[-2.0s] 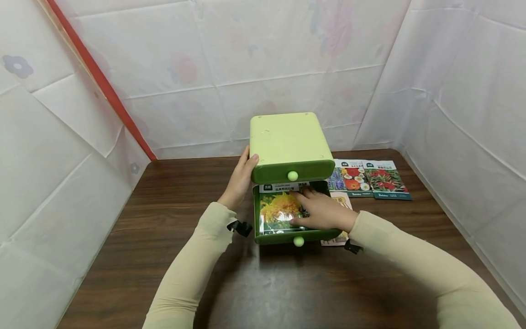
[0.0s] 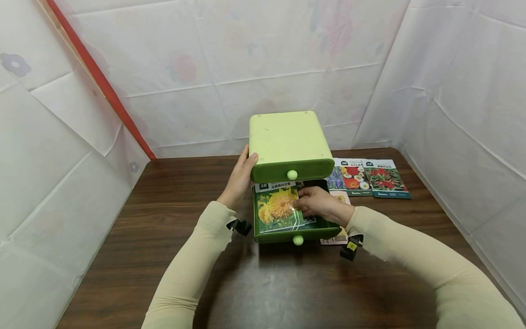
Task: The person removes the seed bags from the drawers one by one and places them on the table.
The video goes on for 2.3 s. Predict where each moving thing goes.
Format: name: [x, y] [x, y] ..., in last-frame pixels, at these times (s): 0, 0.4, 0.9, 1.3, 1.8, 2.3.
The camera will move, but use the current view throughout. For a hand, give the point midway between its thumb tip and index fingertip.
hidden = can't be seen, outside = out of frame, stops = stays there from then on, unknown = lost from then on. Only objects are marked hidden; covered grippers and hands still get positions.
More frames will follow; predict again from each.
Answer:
yellow sunflower seed packet: [279, 207] [279, 207] [283, 204] [291, 202] [296, 216] [306, 220]
right hand: [288, 200] [289, 206] [291, 200] [304, 199] [306, 211] [313, 214]

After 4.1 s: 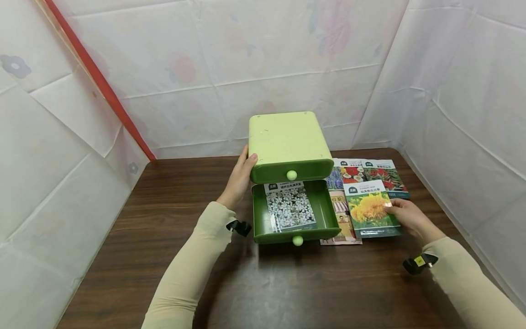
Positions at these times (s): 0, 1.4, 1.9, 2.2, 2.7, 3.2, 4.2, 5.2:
white flower seed packet: [290, 207] [290, 207] [290, 207] [290, 207] [290, 207] [290, 207] [284, 207] [279, 208]
right hand: [378, 207] [382, 215] [378, 196] [363, 184] [319, 185] [292, 195] [282, 197] [282, 194]

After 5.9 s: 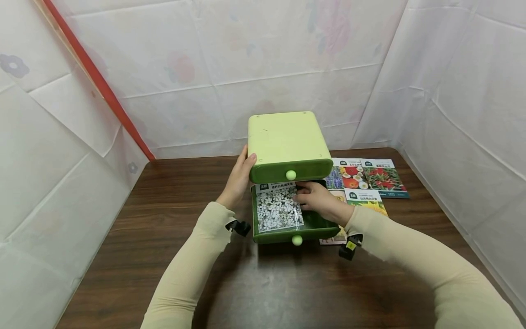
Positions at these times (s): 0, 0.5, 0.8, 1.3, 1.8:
white flower seed packet: [278, 207] [278, 206] [277, 206] [280, 205] [288, 203]
right hand: [288, 190] [286, 205] [289, 204] [291, 199] [300, 198]

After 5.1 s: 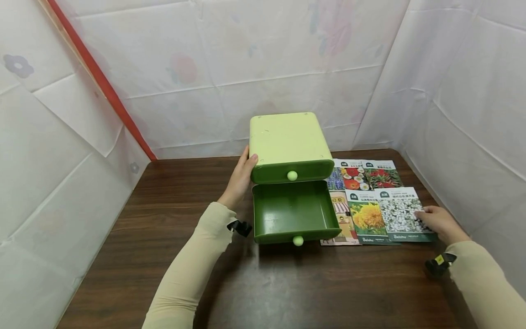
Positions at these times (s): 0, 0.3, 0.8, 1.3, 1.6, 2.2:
white flower seed packet: [405, 214] [405, 215] [404, 215] [403, 216] [402, 216] [398, 224]
right hand: [416, 214] [417, 216] [417, 220] [417, 220] [415, 213] [374, 186]

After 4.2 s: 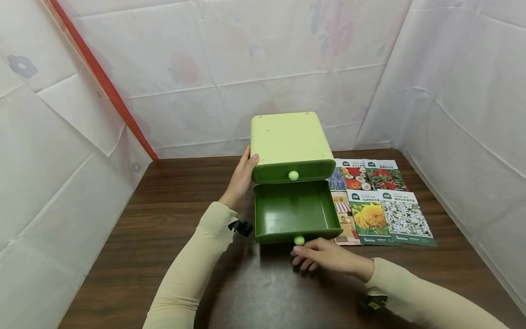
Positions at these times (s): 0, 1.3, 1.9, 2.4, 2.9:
green drawer with round knob: [296, 213] [296, 211] [295, 201] [292, 194] [291, 190]
right hand: [286, 254] [285, 237] [283, 219] [281, 201] [279, 196]

